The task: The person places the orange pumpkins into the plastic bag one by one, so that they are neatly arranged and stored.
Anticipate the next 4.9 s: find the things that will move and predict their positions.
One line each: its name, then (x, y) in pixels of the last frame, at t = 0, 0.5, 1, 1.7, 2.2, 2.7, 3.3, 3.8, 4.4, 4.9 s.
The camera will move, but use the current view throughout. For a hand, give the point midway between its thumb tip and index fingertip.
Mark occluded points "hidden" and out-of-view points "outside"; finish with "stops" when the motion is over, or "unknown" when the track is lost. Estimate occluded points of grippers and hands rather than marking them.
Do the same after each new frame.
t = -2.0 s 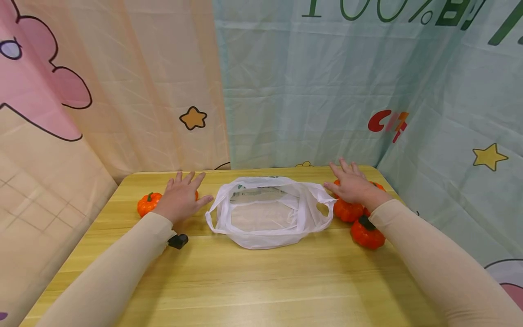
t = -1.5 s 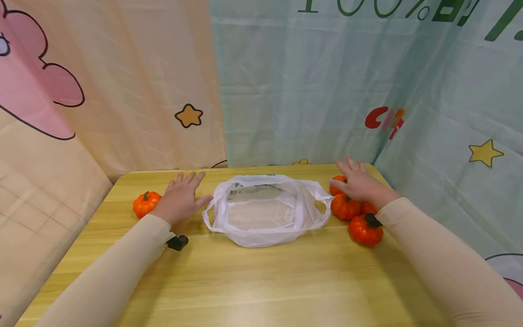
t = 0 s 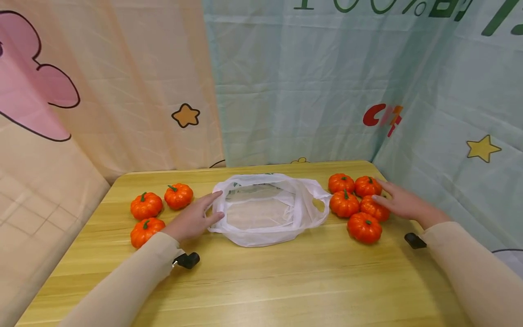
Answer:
small orange pumpkin: (375, 208) (375, 208) (375, 208) (375, 208) (375, 200) (369, 187) (344, 174) (299, 174) (252, 198) (244, 201)
right hand: (373, 190) (375, 198) (375, 200) (374, 204) (376, 196) (370, 182) (344, 169) (299, 172) (247, 194) (240, 197)

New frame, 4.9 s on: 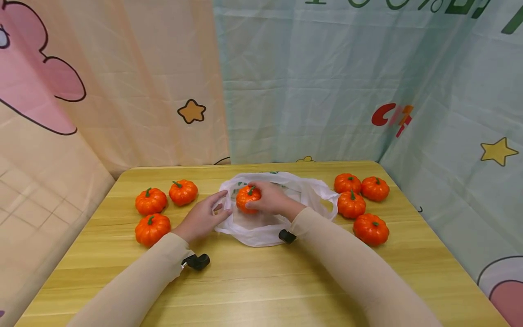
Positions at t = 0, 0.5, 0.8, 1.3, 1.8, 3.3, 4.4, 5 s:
right hand: (245, 196) (243, 199) (241, 200) (241, 200) (243, 199) (347, 177) (364, 212) (367, 227)

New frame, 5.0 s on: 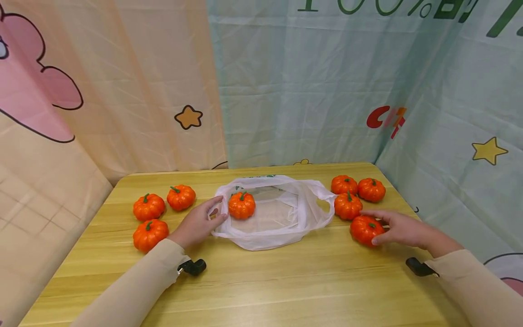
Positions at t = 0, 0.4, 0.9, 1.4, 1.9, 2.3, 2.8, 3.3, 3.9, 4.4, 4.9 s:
small orange pumpkin: (367, 231) (367, 230) (367, 231) (367, 231) (367, 230) (367, 206) (347, 186) (326, 182) (288, 185) (274, 192) (270, 197)
right hand: (364, 228) (364, 229) (364, 230) (364, 230) (363, 228) (364, 204) (344, 186) (322, 181) (283, 185) (268, 191) (265, 196)

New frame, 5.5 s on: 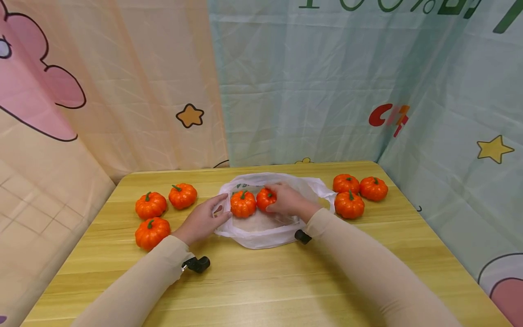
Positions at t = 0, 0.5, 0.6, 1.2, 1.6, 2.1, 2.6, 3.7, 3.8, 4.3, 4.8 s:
right hand: (263, 198) (263, 200) (262, 201) (262, 201) (273, 185) (316, 165) (342, 180) (346, 202) stops

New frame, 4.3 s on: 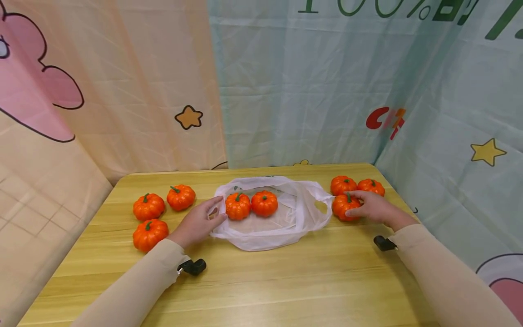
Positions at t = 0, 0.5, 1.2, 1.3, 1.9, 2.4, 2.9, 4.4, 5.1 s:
small orange pumpkin: (346, 207) (346, 207) (346, 207) (346, 207) (346, 208) (347, 207) (346, 208) (299, 176) (290, 196)
right hand: (345, 204) (345, 204) (345, 204) (345, 204) (345, 204) (345, 204) (344, 203) (296, 174) (285, 195)

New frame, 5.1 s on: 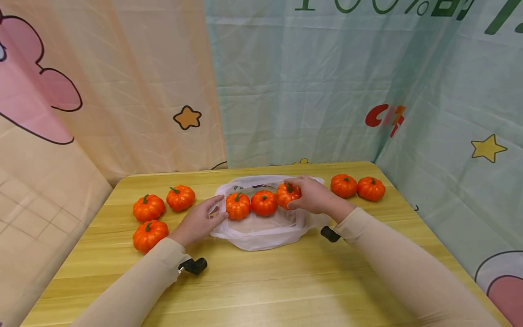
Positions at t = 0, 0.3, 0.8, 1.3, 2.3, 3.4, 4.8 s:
right hand: (284, 195) (286, 195) (286, 197) (288, 197) (290, 198) (292, 193) (344, 163)

